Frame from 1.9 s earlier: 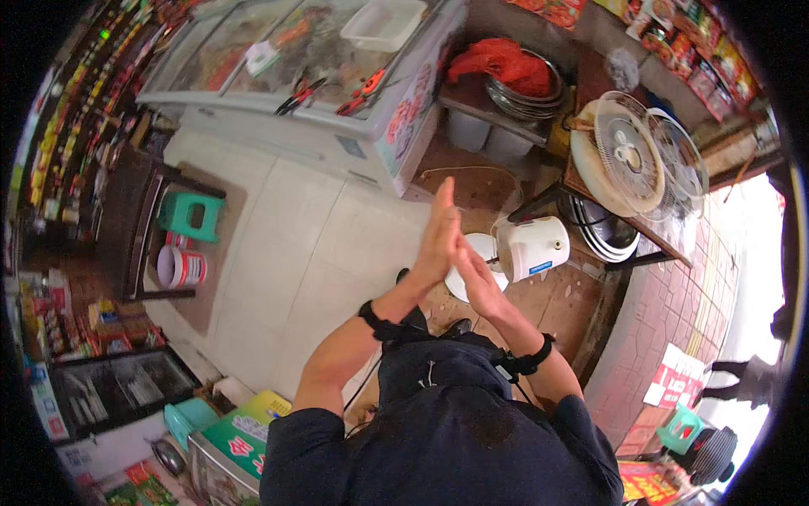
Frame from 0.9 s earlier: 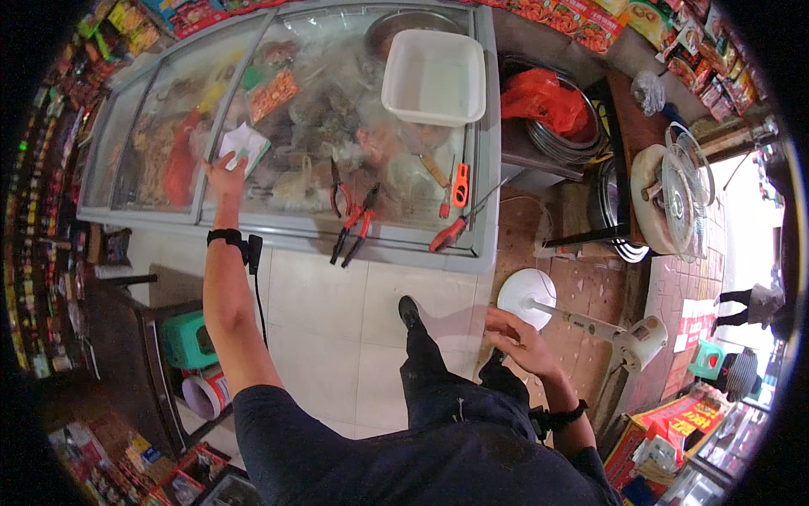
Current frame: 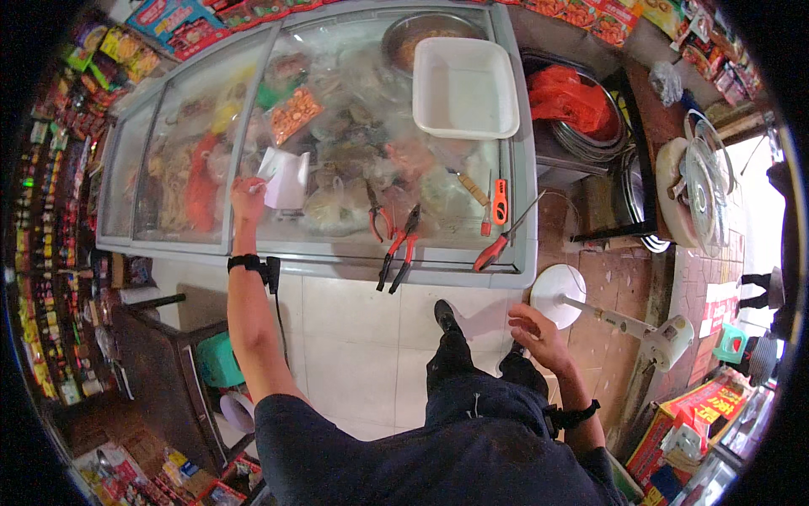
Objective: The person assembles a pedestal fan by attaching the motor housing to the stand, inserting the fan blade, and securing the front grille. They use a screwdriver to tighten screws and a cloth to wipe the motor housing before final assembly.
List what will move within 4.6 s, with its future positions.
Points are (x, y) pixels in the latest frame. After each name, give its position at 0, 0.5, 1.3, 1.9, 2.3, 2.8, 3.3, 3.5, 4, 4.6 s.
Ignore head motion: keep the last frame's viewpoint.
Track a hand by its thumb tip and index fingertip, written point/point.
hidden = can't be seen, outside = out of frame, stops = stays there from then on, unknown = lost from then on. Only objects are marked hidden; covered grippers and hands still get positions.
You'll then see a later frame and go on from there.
white tissue: (281, 176) (217, 180) (678, 354) (706, 324) (691, 312) (703, 307) (703, 305) (718, 315) (711, 314) (712, 326)
green and white tissue pack: (289, 182) (279, 200) stops
white pedestal fan body: (669, 343) (669, 343) (669, 343) (669, 343) (656, 337) (658, 341) (656, 340) stops
round white motor front cover: (655, 352) (655, 352) (655, 352) (655, 352) (636, 352) stops
left hand: (262, 187)/(262, 184) (189, 175)/(185, 164) (646, 334)/(647, 312) (673, 320)/(683, 308) (657, 308)/(656, 314) (673, 312)/(670, 320) (661, 311)/(658, 317) (660, 351)/(669, 339) (659, 333)/(665, 321) (646, 330)/(643, 330)
right hand: (514, 331)/(514, 307) (510, 336)/(509, 311) (620, 338)/(646, 326) (662, 350)/(679, 344) (661, 348)/(671, 339) (660, 352)/(670, 345) (659, 350)/(666, 345) (666, 352)/(669, 346) (675, 347)/(670, 342) (670, 342)/(664, 340)

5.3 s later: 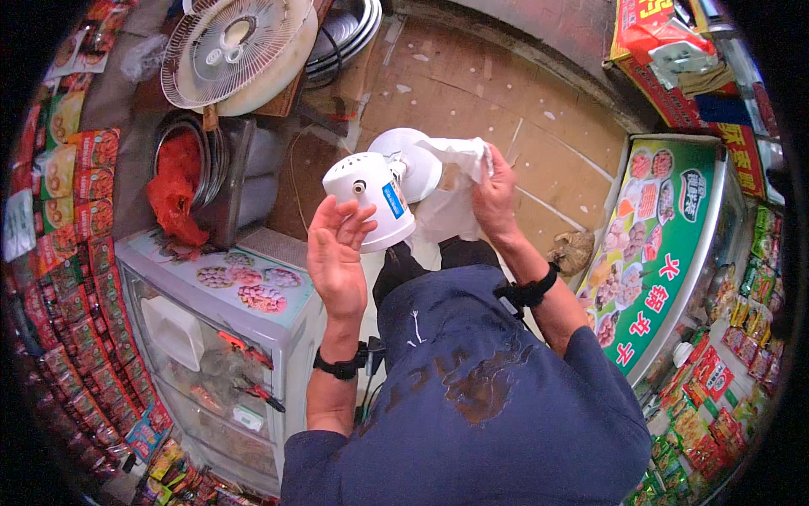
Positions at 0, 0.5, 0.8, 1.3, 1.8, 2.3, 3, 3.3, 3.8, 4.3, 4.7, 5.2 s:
white tissue: (458, 164) (360, 176) (400, 178) (416, 153) (391, 141) (353, 150) (396, 177) (398, 238) (376, 165) (400, 153) (392, 185) (395, 173)
round white motor front cover: (388, 238) (387, 236) (386, 235) (387, 231) (387, 231) (400, 237) (390, 227) (388, 230) (394, 234) (397, 232) (403, 221) (394, 227)
left hand: (322, 235)/(335, 200) (340, 207)/(320, 182) (338, 206)/(320, 180) (337, 204)/(319, 181) (343, 204)/(325, 180) (386, 222)/(337, 184) (369, 213)/(312, 190) (362, 215)/(307, 190) (356, 223)/(303, 198) (356, 226)/(302, 198) (363, 231)/(293, 205) (350, 237)/(283, 221)
right hand: (471, 150)/(465, 137) (370, 214)/(380, 169) (391, 175)/(381, 177) (398, 182)/(397, 160) (394, 180)/(388, 158) (369, 148)/(361, 166) (398, 188)/(389, 193) (403, 207)/(389, 207) (388, 197)/(372, 193) (404, 172)/(393, 172) (385, 173)/(383, 172) (400, 165)/(395, 169)

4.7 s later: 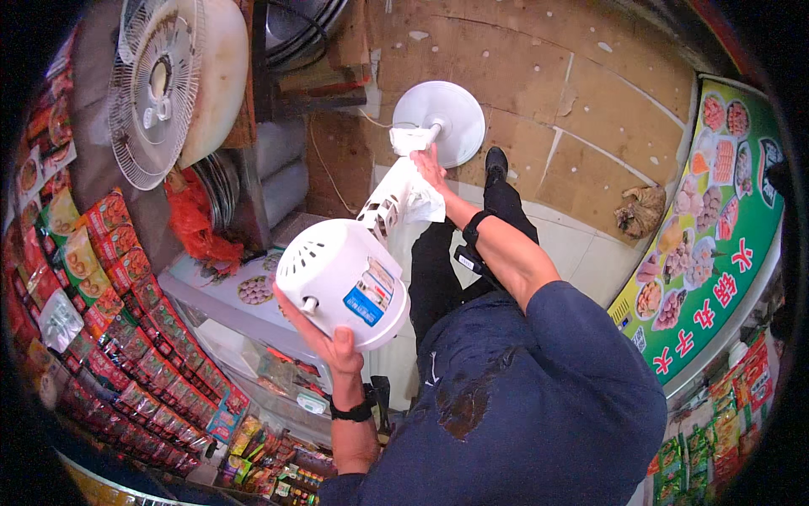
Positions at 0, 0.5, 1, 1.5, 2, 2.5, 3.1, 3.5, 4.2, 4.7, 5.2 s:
white tissue: (417, 171) (417, 159) (452, 133) (395, 151) (228, 225) (344, 207) (436, 153) (418, 167) (420, 206) (428, 151) (431, 176)
white pedestal fan body: (343, 285) (336, 280) (342, 281) (344, 287) (321, 308) (333, 295) (419, 289) (426, 281) (417, 269) (418, 268) (412, 266)
round white motor front cover: (386, 326) (379, 322) (387, 325) (385, 329) (350, 352) (349, 344) (421, 326) (432, 320) (433, 307) stops
left hand: (344, 330)/(274, 281) (332, 335)/(274, 292) (335, 330)/(274, 285) (346, 341)/(280, 294) (222, 281)/(209, 213) (340, 206)/(338, 184) (430, 170)/(440, 160) (413, 188)/(415, 176) (430, 243)/(423, 225) (432, 160)/(434, 149) (441, 194)/(427, 175)
right hand: (405, 159)/(404, 155) (421, 148)/(417, 152) (459, 141)/(446, 144) (409, 156)/(412, 161) (258, 206)/(213, 175) (347, 357)/(404, 231) (408, 327)/(519, 269) (437, 313)/(509, 260) (433, 298)/(506, 228) (436, 291)/(511, 224) (438, 283)/(504, 218)

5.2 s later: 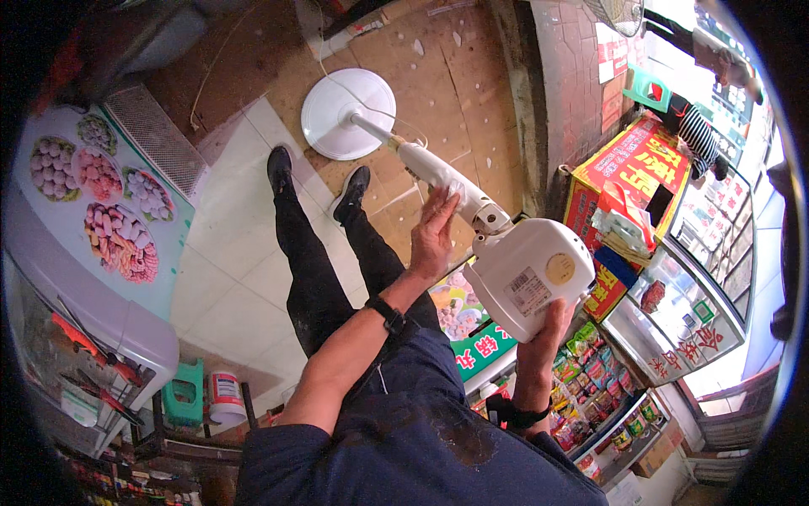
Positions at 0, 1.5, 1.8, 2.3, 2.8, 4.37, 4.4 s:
white tissue: (453, 192) (426, 260) (502, 406) (527, 402) (551, 397) (136, 376) (136, 376)
left hand: (447, 210)/(453, 190) (409, 219)/(408, 209) (490, 363)/(490, 338) (536, 401)/(566, 322) (534, 376)/(541, 353) (82, 308)/(75, 300) (78, 300)/(70, 293)
right hand: (555, 296)/(563, 273) (549, 274)/(563, 228) (602, 318)/(605, 270) (528, 397)/(573, 364) (562, 353)/(574, 346) (400, 321)/(401, 280) (404, 322)/(404, 282)

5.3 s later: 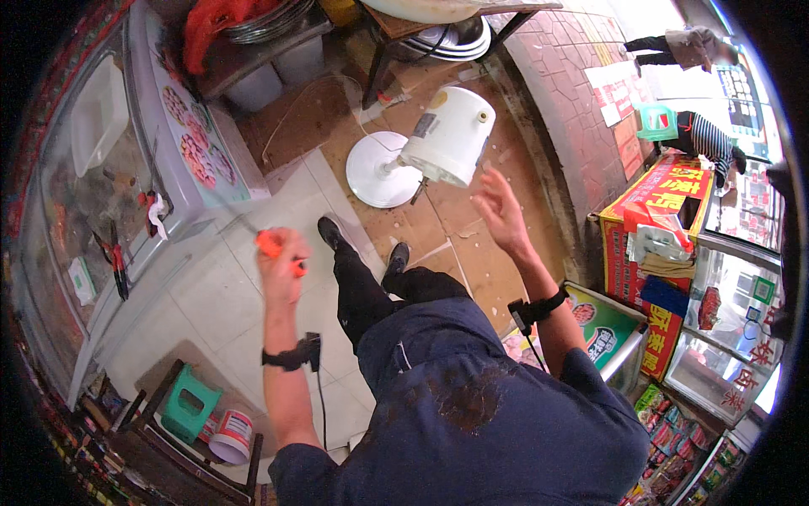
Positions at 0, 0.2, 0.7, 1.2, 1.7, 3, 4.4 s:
white pedestal fan body: (449, 135) (449, 135) (446, 136) (437, 128) (432, 117) (428, 114) (424, 100)
orange-handled screwdriver: (276, 249) (351, 210) (383, 192) (388, 156) (363, 175) (364, 150) (367, 109)
round white motor front cover: (434, 168) (434, 168) (432, 166) (426, 151) (423, 144) (401, 139) (397, 142)
left hand: (295, 235)/(290, 233) (376, 211)/(367, 197) (423, 189)/(374, 143) (443, 167)/(371, 136) (423, 175)/(364, 159) (427, 154)/(387, 132) (386, 165)/(398, 159)
right hand: (474, 202)/(486, 170) (487, 174)/(516, 133) (480, 174)/(511, 106) (469, 144)/(498, 83) (470, 146)/(479, 71) (452, 140)/(486, 70) (466, 104)/(452, 53)

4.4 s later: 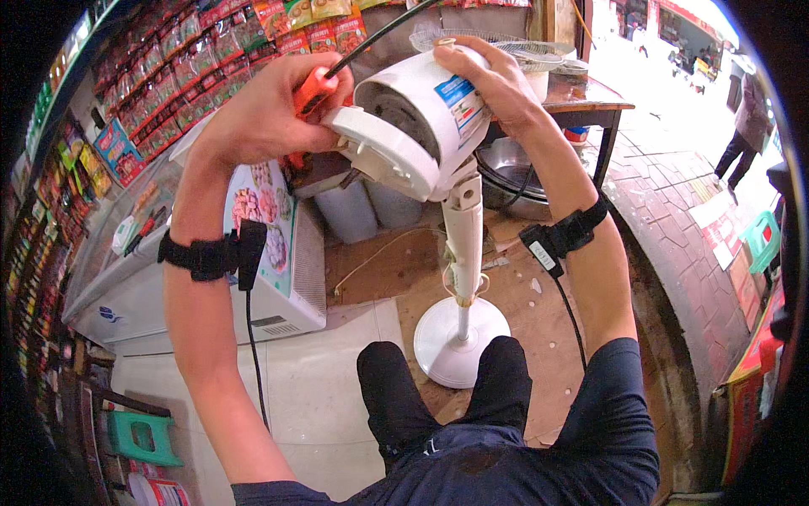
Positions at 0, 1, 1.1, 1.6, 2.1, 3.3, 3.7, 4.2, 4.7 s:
white pedestal fan body: (427, 111) (435, 110) (438, 111) (447, 106) (402, 92) stops
orange-handled screwdriver: (326, 78) (292, 230) (311, 234) (302, 238) (291, 230) (327, 224) (331, 216) (327, 230) (306, 314)
round white motor front cover: (380, 152) (372, 253) (385, 250) (379, 260) (385, 240) (390, 160) (402, 158) (392, 178) (345, 268)
left hand: (334, 144)/(331, 108) (335, 249)/(320, 225) (352, 252)/(338, 231) (349, 257)/(338, 236) (348, 238)/(330, 212) (392, 204)/(327, 153) (393, 203)/(334, 145) (386, 211)/(331, 155) (348, 290)/(306, 265)
right hand: (438, 52)/(440, 42) (455, 41)/(444, 44) (459, 39)/(445, 44) (483, 36)/(460, 39) (432, 286)/(426, 210) (412, 233)/(429, 166) (402, 237)/(408, 188) (389, 244)/(393, 198) (368, 307)/(366, 290)

